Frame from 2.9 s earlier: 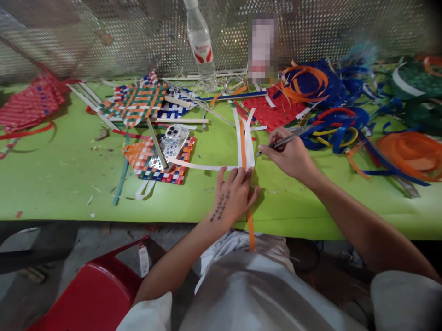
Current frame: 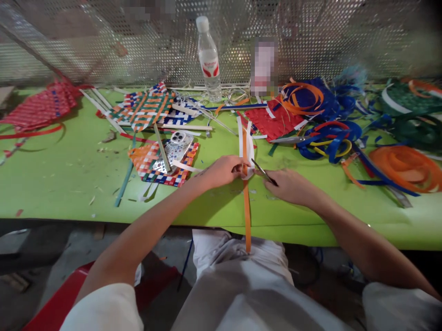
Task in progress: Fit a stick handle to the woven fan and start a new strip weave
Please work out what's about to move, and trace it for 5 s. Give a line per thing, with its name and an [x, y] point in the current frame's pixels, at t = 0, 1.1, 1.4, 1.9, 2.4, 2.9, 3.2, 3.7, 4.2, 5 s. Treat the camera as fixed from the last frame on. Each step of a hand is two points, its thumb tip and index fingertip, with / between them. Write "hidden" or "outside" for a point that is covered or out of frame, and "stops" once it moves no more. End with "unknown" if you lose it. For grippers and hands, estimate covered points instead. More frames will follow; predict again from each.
slim metal craft knife: [265, 174] [267, 180] [264, 182] [275, 161] [278, 153] [275, 152] [273, 155] [271, 154] [273, 156] [277, 158]
right hand: [266, 180]/[264, 184] [267, 184]/[266, 188] [265, 184]/[260, 180] [261, 169]/[264, 183] [259, 152]/[262, 165] [255, 155]/[262, 166] [256, 157]/[263, 165] [251, 162]/[260, 168] [253, 163]/[258, 170] [257, 163]/[260, 169]

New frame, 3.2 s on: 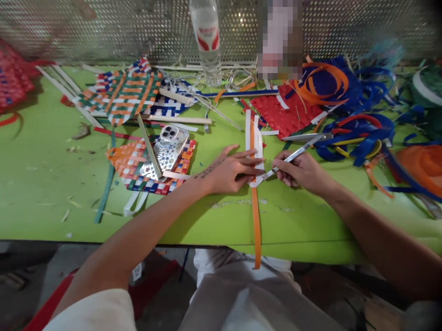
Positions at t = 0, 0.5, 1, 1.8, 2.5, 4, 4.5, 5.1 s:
slim metal craft knife: [290, 158] [288, 157] [291, 159] [295, 161] [294, 161] [292, 165] [298, 162] [303, 162]
right hand: [270, 161]/[275, 169] [263, 167]/[272, 172] [265, 168]/[270, 175] [270, 168]/[272, 173] [267, 170]/[270, 177] [268, 170]/[270, 177] [270, 167]/[273, 175] [285, 164]/[284, 167]

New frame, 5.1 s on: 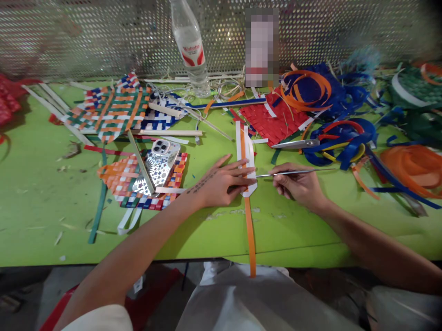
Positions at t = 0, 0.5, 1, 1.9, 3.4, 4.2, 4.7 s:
slim metal craft knife: [290, 173] [288, 172] [289, 171] [295, 151] stops
left hand: [243, 187]/[257, 184] [244, 187]/[257, 184] [244, 187]/[257, 185] [244, 187]/[257, 183] [237, 186]/[258, 182] [230, 189]/[236, 193] [240, 185]/[249, 179]
right hand: [274, 175]/[274, 177] [262, 180]/[267, 182] [260, 182]/[267, 184] [274, 177]/[272, 176] [252, 210]/[248, 192] stops

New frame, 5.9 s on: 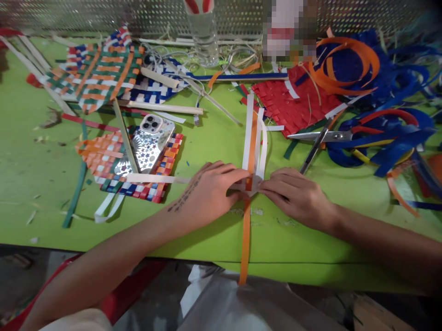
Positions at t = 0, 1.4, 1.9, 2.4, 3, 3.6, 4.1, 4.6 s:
left hand: [242, 189]/[251, 178] [246, 191]/[248, 188] [247, 190]/[248, 190] [247, 190]/[249, 188] [246, 187]/[252, 183] [248, 190]/[259, 178] stops
right hand: [266, 193]/[256, 191] [263, 198]/[256, 196] [267, 189]/[256, 190] [265, 190]/[256, 189] [264, 191]/[258, 192] [264, 192]/[258, 192] [267, 195]/[257, 194] [258, 199]/[251, 192]

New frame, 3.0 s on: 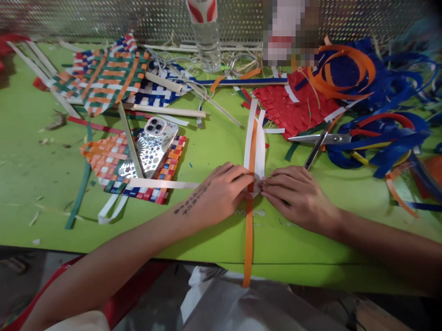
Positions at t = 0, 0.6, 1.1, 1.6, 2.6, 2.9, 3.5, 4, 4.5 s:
left hand: [249, 188]/[254, 184] [251, 191]/[261, 179] [249, 189]/[261, 181] [247, 189]/[261, 179] [244, 196]/[253, 181] [248, 195]/[248, 180] stops
right hand: [266, 192]/[261, 193] [266, 193]/[261, 193] [269, 196]/[260, 195] [260, 200]/[253, 193] [255, 207]/[249, 191] stops

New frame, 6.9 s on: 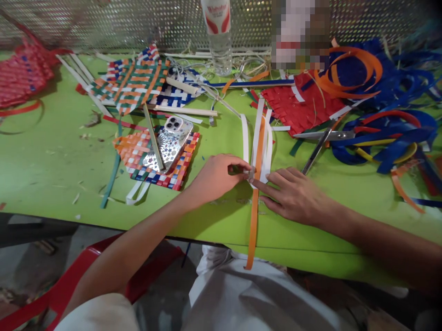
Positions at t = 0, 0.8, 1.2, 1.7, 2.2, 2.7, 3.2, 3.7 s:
left hand: [247, 175]/[254, 173] [243, 172]/[255, 170] [245, 173]/[255, 165] [246, 174]/[254, 164] [245, 174]/[253, 163] [245, 173]/[250, 158] [244, 174]/[250, 164] [245, 174]/[248, 164]

